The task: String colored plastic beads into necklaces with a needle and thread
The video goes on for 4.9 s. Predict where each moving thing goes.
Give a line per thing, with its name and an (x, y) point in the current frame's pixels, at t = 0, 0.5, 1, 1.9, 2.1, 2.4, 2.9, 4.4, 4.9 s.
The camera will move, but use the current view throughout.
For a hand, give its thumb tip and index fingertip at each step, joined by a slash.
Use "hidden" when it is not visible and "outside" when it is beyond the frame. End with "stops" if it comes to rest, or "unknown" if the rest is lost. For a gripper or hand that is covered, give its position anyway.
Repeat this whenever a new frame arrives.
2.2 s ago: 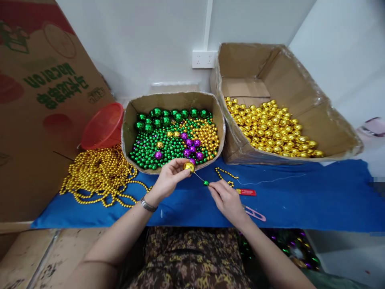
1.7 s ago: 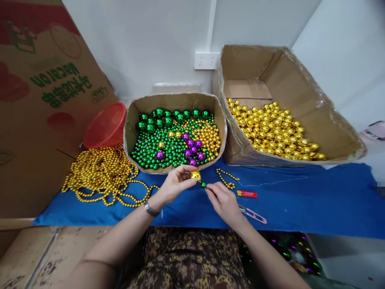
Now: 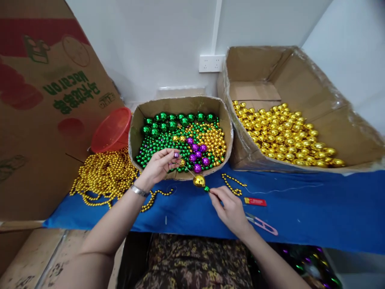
long needle with thread: (194, 176) (195, 180) (195, 182) (202, 186) (200, 185) (202, 185) (193, 184) (193, 183) (200, 184)
large gold bead: (199, 181) (198, 184) (199, 187) (209, 203) (206, 198) (206, 202) (208, 208) (207, 210) (211, 209)
small green bead: (206, 189) (206, 192) (208, 195) (209, 202) (209, 203) hidden hidden hidden hidden
small purple bead: (176, 155) (182, 165) (185, 171) (210, 201) hidden hidden hidden hidden (212, 208)
large green bead: hidden hidden hidden hidden hidden (160, 133) (174, 164) (200, 190) (204, 188)
left hand: (175, 152)/(177, 151) (182, 163)/(181, 163) (186, 171)/(183, 168) (179, 142)/(178, 141) (164, 133)/(160, 129) (166, 133)/(165, 130) (171, 162)/(173, 155) (190, 185)/(189, 171) (173, 152)/(173, 151)

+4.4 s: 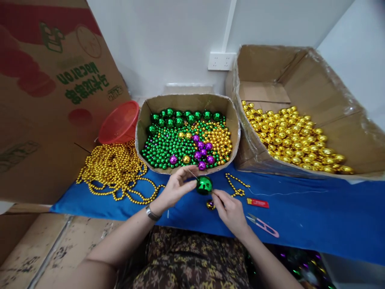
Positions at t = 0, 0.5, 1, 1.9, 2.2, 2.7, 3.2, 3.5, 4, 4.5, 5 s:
long needle with thread: (197, 179) (205, 181) (211, 175) (211, 171) (211, 175) (204, 191) (206, 184) (216, 192) outside outside (373, 156)
large gold bead: (211, 206) (215, 205) (222, 203) (224, 204) (223, 206) (211, 202) hidden hidden hidden hidden hidden
small purple bead: hidden (216, 204) (224, 202) (225, 202) (224, 204) hidden hidden hidden hidden hidden hidden
large green bead: (205, 185) (209, 184) (222, 184) (221, 180) (219, 182) (207, 193) (209, 205) (208, 192) (211, 194) (216, 197) hidden
small gold bead: hidden hidden hidden (205, 157) (205, 161) (204, 190) (212, 194) (216, 196) (204, 186) hidden hidden
left hand: (195, 180)/(195, 166) (179, 148)/(178, 147) (223, 150)/(223, 149) (200, 156)/(203, 154) (199, 160)/(203, 156) (201, 187)/(201, 187) (207, 198)/(209, 183) (212, 198)/(213, 184) (203, 190)/(207, 179) (216, 199)/(223, 187) (251, 193)/(252, 202)
right hand: (215, 195)/(209, 193) (219, 194)/(214, 191) (229, 194)/(224, 192) (228, 193)/(223, 191) (227, 196)/(221, 191) (216, 198)/(212, 194) (208, 194)/(202, 192) (226, 193)/(218, 193) outside/(384, 215) (344, 200)/(318, 194) (310, 189)/(291, 184)

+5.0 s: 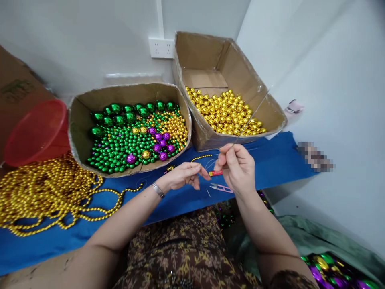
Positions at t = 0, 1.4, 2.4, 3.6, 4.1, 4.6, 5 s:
long needle with thread: (253, 116) (202, 147) (303, 132) (175, 170) (176, 174) stops
large purple bead: hidden hidden hidden (149, 161) (151, 164) (158, 170) (158, 169)
left hand: (202, 167)/(206, 175) (162, 176)/(161, 176) (166, 187)/(167, 185) (144, 156)/(151, 150) (148, 161)/(154, 157) (157, 170)/(160, 163) (157, 168)/(160, 160)
right hand: (229, 150)/(220, 150) (197, 160)/(191, 163) (277, 147)/(269, 148) (190, 182)/(183, 179) (190, 181)/(185, 179) (187, 184)/(182, 183) (187, 184)/(181, 183)

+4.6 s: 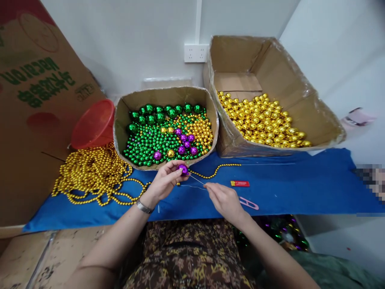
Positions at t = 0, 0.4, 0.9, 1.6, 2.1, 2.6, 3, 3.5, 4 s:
long needle with thread: (197, 180) (197, 179) (196, 178) (196, 173) (196, 174) (194, 172) (194, 173) (194, 173) (199, 171)
large purple bead: (183, 169) (183, 168) (181, 169) (203, 180) (201, 180) (201, 178) (201, 179) (201, 180) (204, 176)
small green bead: hidden hidden hidden hidden hidden (181, 162) (185, 166) (181, 162) (198, 170)
left hand: (183, 169)/(185, 163) (183, 168)/(186, 160) (182, 171)/(183, 159) (173, 160)/(174, 155) (182, 158)/(182, 156) (180, 159)/(183, 156) (184, 163)/(183, 158) (181, 160)/(180, 156) (170, 132)/(169, 127)

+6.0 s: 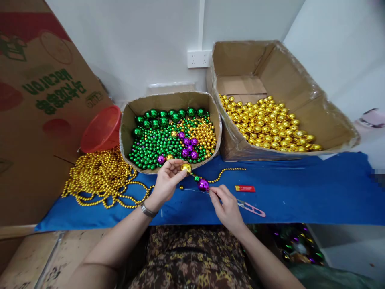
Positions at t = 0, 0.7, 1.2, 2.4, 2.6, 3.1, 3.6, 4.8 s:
long needle with thread: (194, 176) (197, 181) (202, 176) (197, 176) (194, 176) (194, 179) (199, 193) (345, 183)
large purple bead: (203, 185) (203, 187) (210, 185) (205, 185) (204, 185) (204, 187) (205, 195) hidden
small green bead: (197, 178) (197, 181) (205, 179) (199, 179) (197, 179) (197, 181) (201, 194) hidden
large gold bead: (186, 169) (190, 174) (198, 171) (191, 172) (189, 172) (189, 175) (196, 191) (205, 199)
small purple bead: hidden hidden hidden (160, 147) (171, 160) (176, 166) (191, 189) (209, 197)
left hand: (187, 171)/(182, 162) (190, 176)/(186, 165) (148, 145)/(147, 144) (161, 147)/(163, 144) (171, 157)/(174, 155) (175, 164)/(180, 162) (191, 188)/(190, 187) (211, 201)/(212, 195)
right hand: (211, 191)/(207, 192) (208, 191)/(207, 186) (214, 189)/(214, 183) (212, 190)/(211, 184) (210, 189)/(210, 183) (211, 191)/(211, 184) (212, 199)/(207, 191) (336, 183)/(322, 181)

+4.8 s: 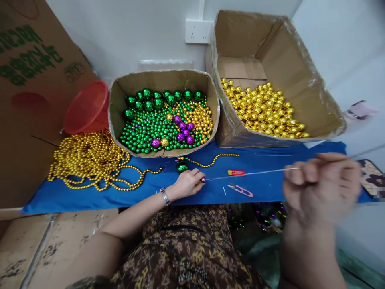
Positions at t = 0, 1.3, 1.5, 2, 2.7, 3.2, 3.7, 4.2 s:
long needle with thread: (337, 161) (276, 148) (252, 145) (233, 149) (212, 150) (192, 149) (191, 156) (194, 164)
large gold bead: (199, 182) (181, 174) stops
small purple bead: (203, 180) (190, 173) stops
large green bead: hidden hidden hidden hidden (158, 101) (165, 128) (167, 140) (181, 154)
left hand: (205, 183)/(205, 178) (165, 144)/(165, 141) (169, 145)/(166, 139) (163, 148)/(158, 141) (166, 103)/(158, 97) (162, 126)/(166, 120) (170, 143)/(169, 129) (186, 164)/(181, 143)
right hand: (328, 161)/(315, 161) (264, 160)/(255, 154) (246, 164)/(238, 157) (235, 167)/(227, 160) (220, 163)/(214, 158) (207, 165)/(199, 158) (208, 169)/(200, 164) (204, 172)/(197, 169)

